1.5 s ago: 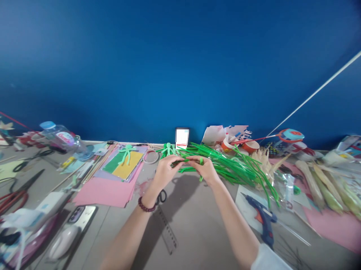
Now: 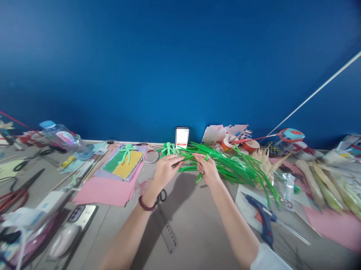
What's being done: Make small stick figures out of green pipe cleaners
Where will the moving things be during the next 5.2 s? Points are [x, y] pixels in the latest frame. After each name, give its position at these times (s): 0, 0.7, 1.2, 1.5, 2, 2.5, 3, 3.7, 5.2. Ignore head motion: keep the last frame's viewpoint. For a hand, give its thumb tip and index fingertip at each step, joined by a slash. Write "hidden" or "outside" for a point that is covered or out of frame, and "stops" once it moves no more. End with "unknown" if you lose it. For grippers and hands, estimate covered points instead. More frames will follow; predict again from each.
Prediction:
left hand: [182, 162]/[185, 158] [179, 163]/[182, 159] [177, 159]/[180, 155] [177, 156]/[176, 152] [185, 168]/[184, 165] [183, 162]/[180, 163] [182, 159]/[180, 161] [186, 164]/[181, 169] [188, 171]/[186, 165]
right hand: [195, 154]/[193, 156] [205, 151]/[203, 152] [207, 151]/[204, 152] [205, 151]/[202, 152] [211, 151]/[208, 148] [204, 151]/[203, 153] [196, 158]/[202, 159] [190, 158]/[190, 155] [211, 149]/[212, 149]

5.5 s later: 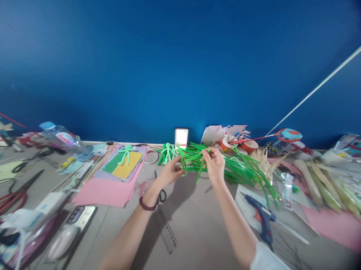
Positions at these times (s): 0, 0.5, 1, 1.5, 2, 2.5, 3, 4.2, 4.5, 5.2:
green pipe cleaner figure strands: [192, 157] [188, 162] [181, 158] [179, 158] [171, 158] [172, 158] [177, 160] [181, 166] stops
left hand: [187, 170]/[185, 163] [187, 165]/[183, 173] [179, 155]/[181, 154] [177, 154]/[180, 154] [162, 148]/[166, 150] [163, 149]/[167, 150] [169, 152]/[173, 152] [178, 166]/[183, 166] [181, 165]/[184, 167] [182, 166]/[183, 167]
right hand: [204, 150]/[205, 151] [192, 156]/[193, 155] [186, 160]/[181, 157] [184, 160]/[180, 171] [179, 166]/[177, 178] [180, 170]/[178, 178] [182, 165]/[182, 169] [183, 169]/[183, 167] [183, 167]/[186, 167] [184, 166]/[187, 167]

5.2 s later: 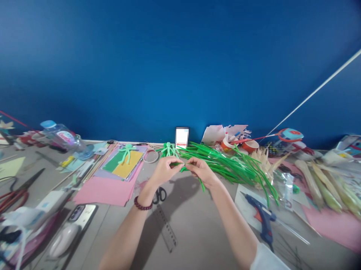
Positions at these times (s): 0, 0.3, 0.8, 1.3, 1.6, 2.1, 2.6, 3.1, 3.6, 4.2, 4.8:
left hand: [183, 165]/[184, 166] [182, 164]/[183, 167] [183, 162]/[179, 167] [182, 164]/[187, 161] [183, 166]/[185, 166] [184, 163]/[182, 168] [181, 162]/[184, 163] [184, 165]/[188, 163] [184, 166]/[190, 163] [182, 163]/[185, 164] [182, 163]/[182, 167]

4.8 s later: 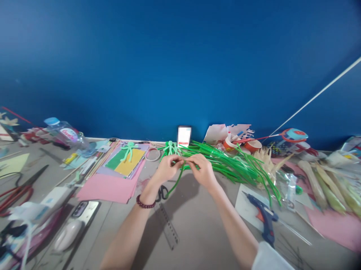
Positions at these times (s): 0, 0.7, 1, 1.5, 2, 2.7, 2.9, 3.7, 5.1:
green pipe cleaner figure strands: [184, 165] [189, 161] [185, 163] [189, 161] [190, 165] [192, 165] [192, 165] [192, 170] [188, 168]
left hand: [184, 162]/[185, 166] [183, 164]/[186, 167] [182, 162]/[186, 164] [186, 159]/[187, 161] [189, 159]/[191, 160] [194, 164]/[193, 156] [194, 165]/[194, 156] [194, 167]/[194, 160] [187, 168]/[187, 171]
right hand: [190, 162]/[185, 162] [190, 164]/[191, 166] [191, 164]/[186, 168] [191, 161]/[191, 162] [191, 162]/[192, 164] [193, 160]/[194, 158] [192, 161]/[193, 160] [191, 171]/[189, 167] [188, 169]/[191, 171]

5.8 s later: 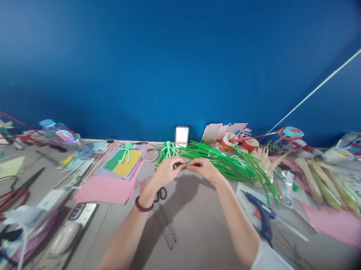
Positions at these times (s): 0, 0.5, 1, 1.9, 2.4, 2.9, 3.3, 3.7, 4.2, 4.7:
green pipe cleaner figure strands: [185, 166] [185, 165] [185, 164] [183, 177] [183, 180] stops
left hand: [184, 165]/[186, 168] [183, 164]/[185, 166] [182, 165]/[183, 165] [179, 180]/[181, 177] [180, 183]/[182, 182] [180, 183]/[182, 181] [181, 184]/[181, 184] stops
right hand: [187, 168]/[187, 169] [186, 166]/[187, 167] [189, 165]/[187, 164] [184, 181]/[186, 180] [183, 182]/[187, 179] [183, 182]/[186, 179] [185, 182]/[185, 181] [186, 184]/[186, 181] [181, 184]/[183, 178] unknown

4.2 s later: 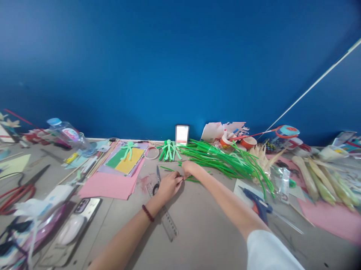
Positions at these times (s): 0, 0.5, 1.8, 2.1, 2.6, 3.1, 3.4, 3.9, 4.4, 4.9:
left hand: [181, 181]/[183, 181] [180, 181]/[181, 182] [181, 185]/[183, 182] [179, 185]/[183, 180] [180, 189]/[184, 178] [184, 195]/[184, 178] [180, 189]/[183, 182] [176, 187]/[180, 186] [173, 188]/[179, 184] [178, 182]/[180, 182]

